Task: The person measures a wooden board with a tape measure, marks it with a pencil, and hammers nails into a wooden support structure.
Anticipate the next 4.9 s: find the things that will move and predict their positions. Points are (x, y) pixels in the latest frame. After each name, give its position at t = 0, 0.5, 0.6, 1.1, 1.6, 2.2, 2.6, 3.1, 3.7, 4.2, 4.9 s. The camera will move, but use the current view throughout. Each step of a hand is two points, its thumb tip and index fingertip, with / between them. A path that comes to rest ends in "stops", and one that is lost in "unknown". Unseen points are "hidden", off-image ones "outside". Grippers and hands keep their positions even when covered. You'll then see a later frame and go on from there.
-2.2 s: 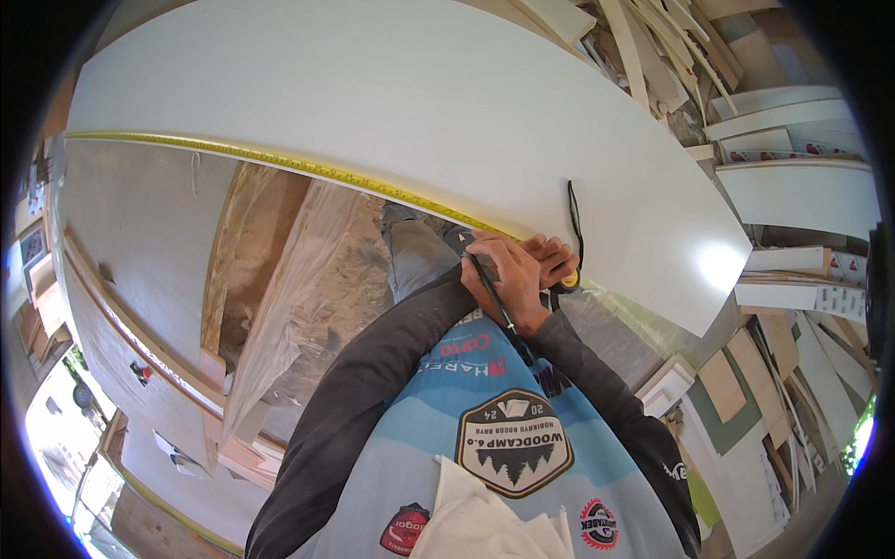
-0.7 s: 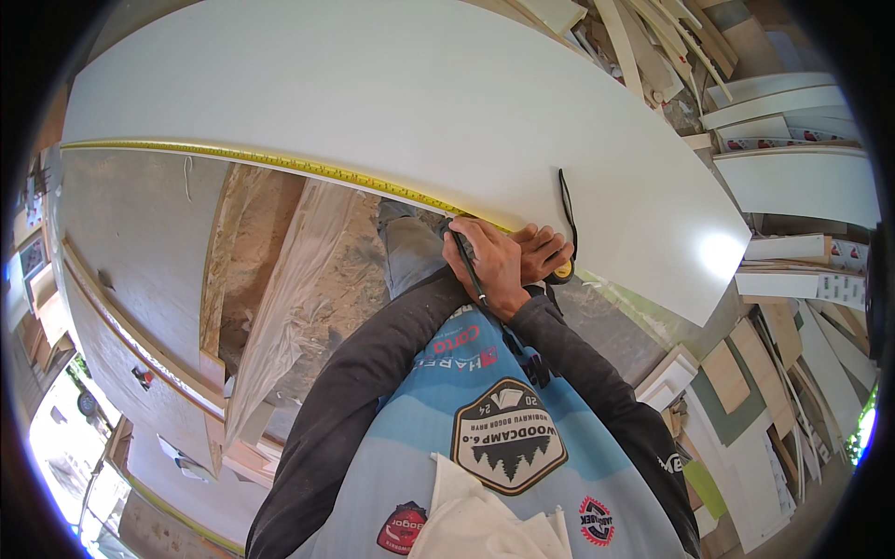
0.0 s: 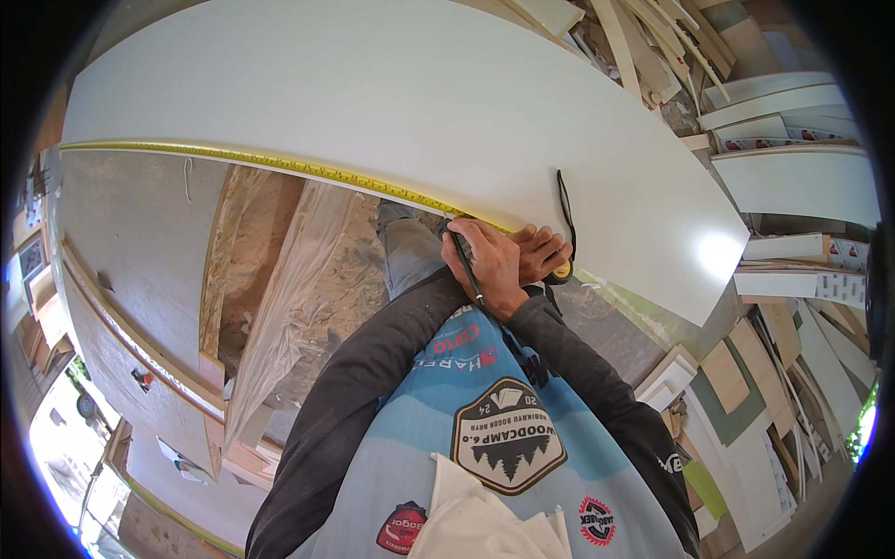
yellow and black tape measure: (559, 272) (559, 271) (560, 272) (559, 272) (558, 271) (557, 271) (557, 271) (557, 270) (559, 271) (534, 247) (518, 239)
black pencil: (466, 266) (466, 266) (466, 266) (465, 266) (465, 265) (464, 263) (465, 263) (466, 263) (467, 262) (564, 270) (547, 255)
right hand: (450, 241)/(455, 227) (450, 240)/(456, 226) (450, 239)/(456, 227) (450, 239)/(455, 227) (451, 238)/(455, 226) (449, 240)/(456, 227) (449, 240)/(456, 228) (450, 238)/(456, 226) (451, 238)/(457, 226) (546, 227)/(550, 211) (531, 221)/(534, 204)

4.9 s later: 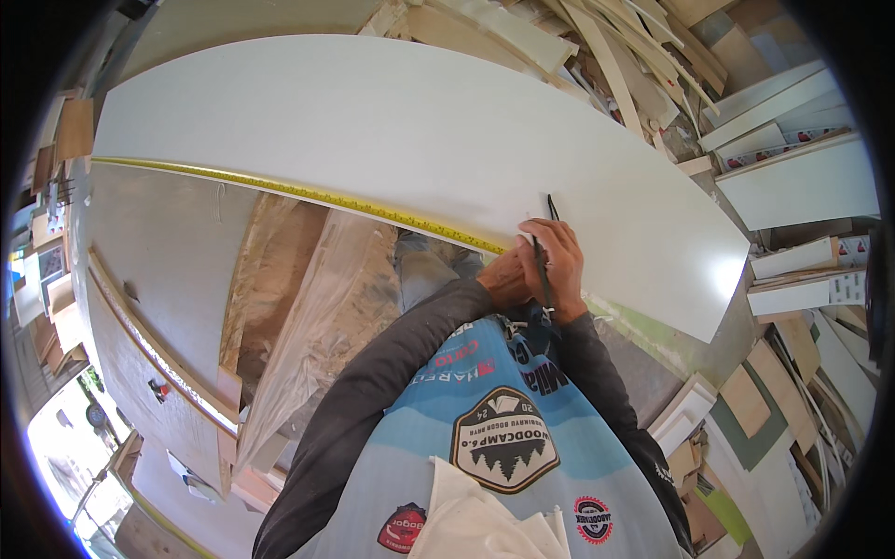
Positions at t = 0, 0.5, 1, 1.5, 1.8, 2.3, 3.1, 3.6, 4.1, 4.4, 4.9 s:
yellow and black tape measure: (520, 266) (528, 254) (460, 207) (403, 209) (328, 213) (225, 205) (327, 222) (433, 257) (332, 230) (305, 234) (320, 221)
black pencil: (543, 274) (553, 284) (508, 234) (460, 210) (392, 226) (252, 217) (403, 231) (568, 275) (662, 329) (661, 327) (667, 337)
left hand: (540, 287)/(553, 265) (512, 264)/(526, 234) (450, 225)/(449, 161) (333, 202)/(293, 194) (240, 186)/(245, 175) (175, 184)/(184, 172) (334, 172)/(345, 191) (459, 251)/(443, 254) (333, 223)/(315, 224) (311, 220)/(296, 220) (336, 222)/(321, 217)
right hand: (526, 243)/(528, 227) (526, 270)/(542, 238) (457, 229)/(473, 188) (404, 213)/(407, 196) (322, 226)/(330, 206) (213, 219)/(228, 198) (411, 182)/(426, 159) (555, 260)/(543, 264) (655, 313)/(645, 316) (655, 314)/(644, 317) (657, 322)/(648, 325)

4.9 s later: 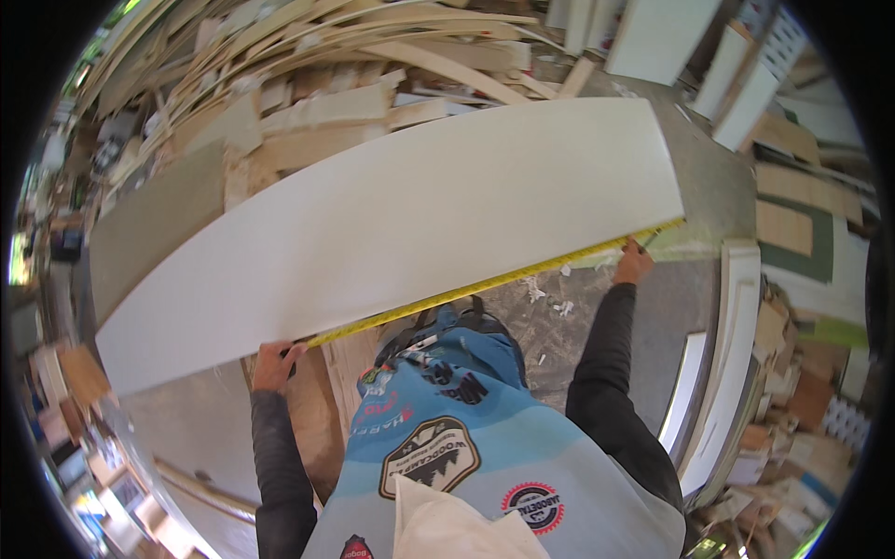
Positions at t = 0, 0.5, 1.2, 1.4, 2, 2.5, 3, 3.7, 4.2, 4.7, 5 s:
yellow and black tape measure: (289, 356) (292, 351) (298, 349) (298, 348) (299, 348) (300, 346) (299, 345) (302, 346) (355, 428) (439, 515) (425, 521)
black pencil: (649, 240) (655, 237) (654, 235) (655, 235) (650, 237) (648, 238) (648, 237) (668, 234) (355, 286) hidden hidden
left hand: (303, 349)/(293, 351) (311, 342)/(300, 354) (315, 343)/(302, 356) (316, 343)/(301, 356) (317, 342)/(301, 355) (319, 342)/(298, 356) (317, 341)/(302, 353) (319, 340)/(309, 351) (355, 408)/(360, 405) (415, 516)/(427, 507) (405, 528)/(414, 519)
right hand: (629, 235)/(625, 244) (640, 233)/(635, 241) (642, 234)/(636, 239) (642, 234)/(636, 240) (638, 234)/(633, 239) (636, 234)/(631, 239) (636, 235)/(631, 239) (639, 233)/(640, 227) (348, 300)/(352, 301) (416, 369)/(422, 363) (406, 386)/(414, 382)

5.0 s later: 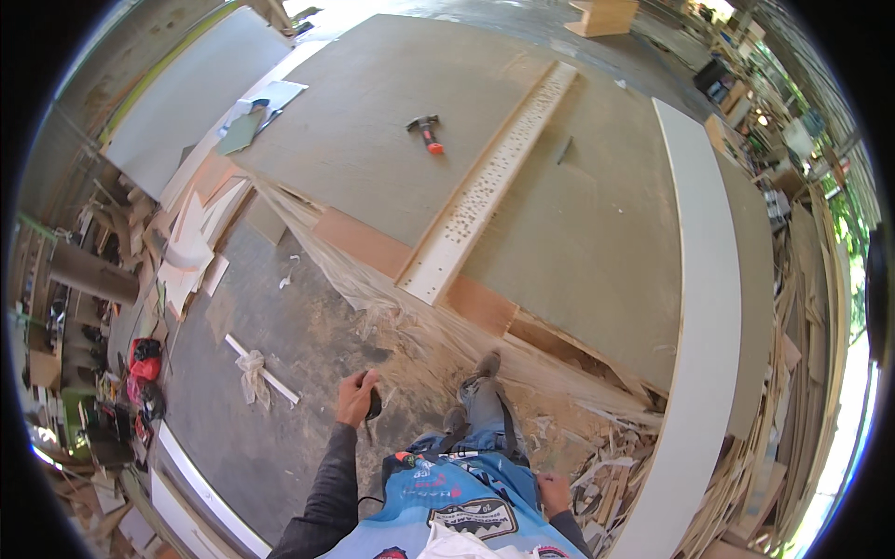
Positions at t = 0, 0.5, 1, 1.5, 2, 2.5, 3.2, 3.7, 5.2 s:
yellow and black tape measure: (372, 402) (383, 323) (329, 274) (175, 164) (209, 124) (331, 276) (337, 285) (362, 292) (346, 300)
claw hammer with black and orange handle: (427, 134) (427, 134) (427, 134) (428, 137) (426, 140) (599, 297) (614, 306) (614, 306) (482, 165)
long T-shaped wooden guide: (492, 182) (492, 182) (492, 182) (492, 182) (492, 182) (492, 182) (491, 167) (477, 164) (448, 162)
left hand: (373, 371)/(376, 384) (392, 292)/(390, 307) (342, 251)/(339, 250) (120, 178)/(78, 141) (165, 133)/(177, 122) (344, 248)/(330, 244) (356, 264)/(345, 260) (388, 275)/(399, 273) (368, 285)/(385, 282)
right hand: (536, 476)/(532, 480) (533, 387)/(533, 399) (479, 233)/(486, 243) (442, 171)/(455, 158) (441, 170)/(449, 176) (586, 322)/(597, 328) (507, 329)/(512, 326) (581, 310)/(607, 316) (490, 170)/(478, 178)

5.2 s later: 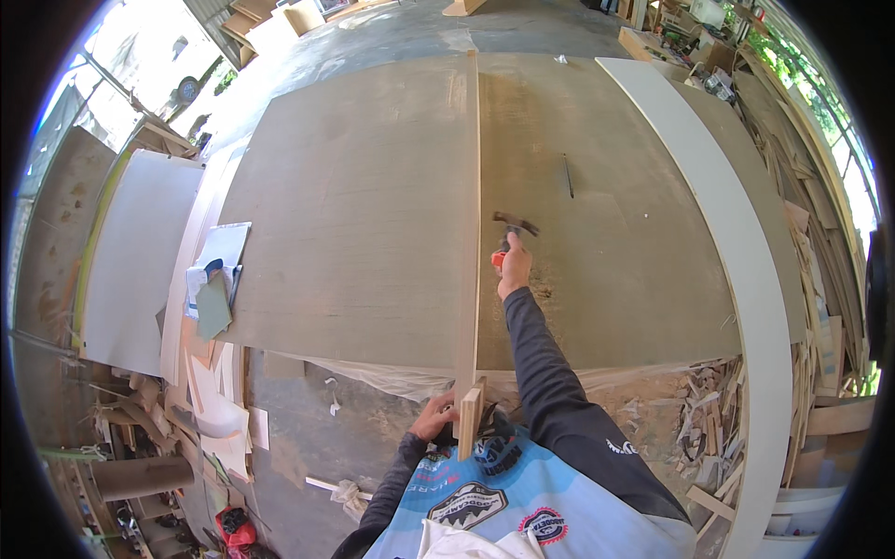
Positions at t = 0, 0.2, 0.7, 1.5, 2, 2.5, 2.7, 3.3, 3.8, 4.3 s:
yellow and black tape measure: (443, 435) (435, 440) (367, 488) (355, 497) hidden hidden hidden hidden hidden hidden
claw hammer with black and orange handle: (508, 239) (498, 253) (506, 235) (401, 250) (394, 343) (377, 283) (342, 276) (306, 280) (294, 279) (406, 325)
long T-shaped wooden guide: (470, 252) (469, 258) (430, 282) (373, 281) (310, 253) (298, 237) (289, 240) (279, 244) (273, 233) (278, 219)
left hand: (459, 414)/(466, 396) (451, 419)/(458, 402) (372, 483)/(385, 463) (365, 495)/(365, 479) (327, 406)/(297, 397) (304, 375)/(269, 362) (296, 372)/(262, 359) (286, 371)/(255, 355) (273, 369)/(243, 354) (275, 357)/(248, 342)
right hand: (513, 236)/(504, 249) (504, 248)/(496, 260) (510, 230)/(499, 239) (402, 251)/(406, 265) (397, 344)/(410, 352) (379, 297)/(382, 302) (342, 286)/(344, 289) (295, 284)/(301, 285) (288, 284)/(292, 287) (414, 337)/(422, 328)

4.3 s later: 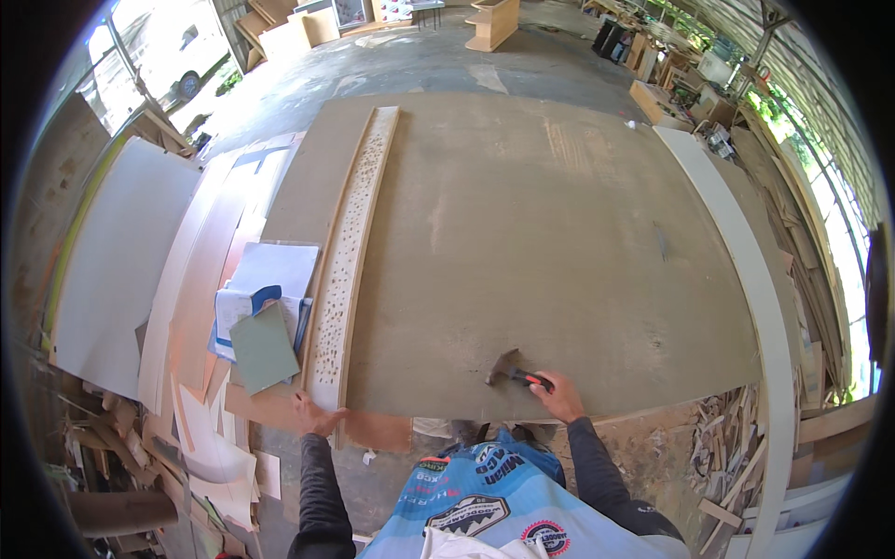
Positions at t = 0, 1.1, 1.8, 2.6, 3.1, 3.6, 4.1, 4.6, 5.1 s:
yellow and black tape measure: hidden hidden (546, 386) (665, 349) (700, 317) (684, 266) (694, 268) (686, 265) (685, 263)
claw hammer with black and orange handle: (519, 376) (528, 370) (556, 370) stops
left hand: (344, 413)/(302, 393) (347, 384)/(302, 373) (540, 361)/(545, 354) (562, 344)/(558, 338) (455, 290)/(454, 291) (468, 249)/(473, 252) (439, 245)/(446, 249) (415, 237)/(418, 240) (418, 235)/(418, 236)
right hand: (532, 388)/(535, 378) (528, 377)/(541, 365) (536, 404)/(548, 370) (657, 358)/(660, 342) (689, 326)/(688, 318) (678, 272)/(677, 261) (687, 273)/(686, 267) (687, 267)/(687, 262) (686, 266)/(686, 260)

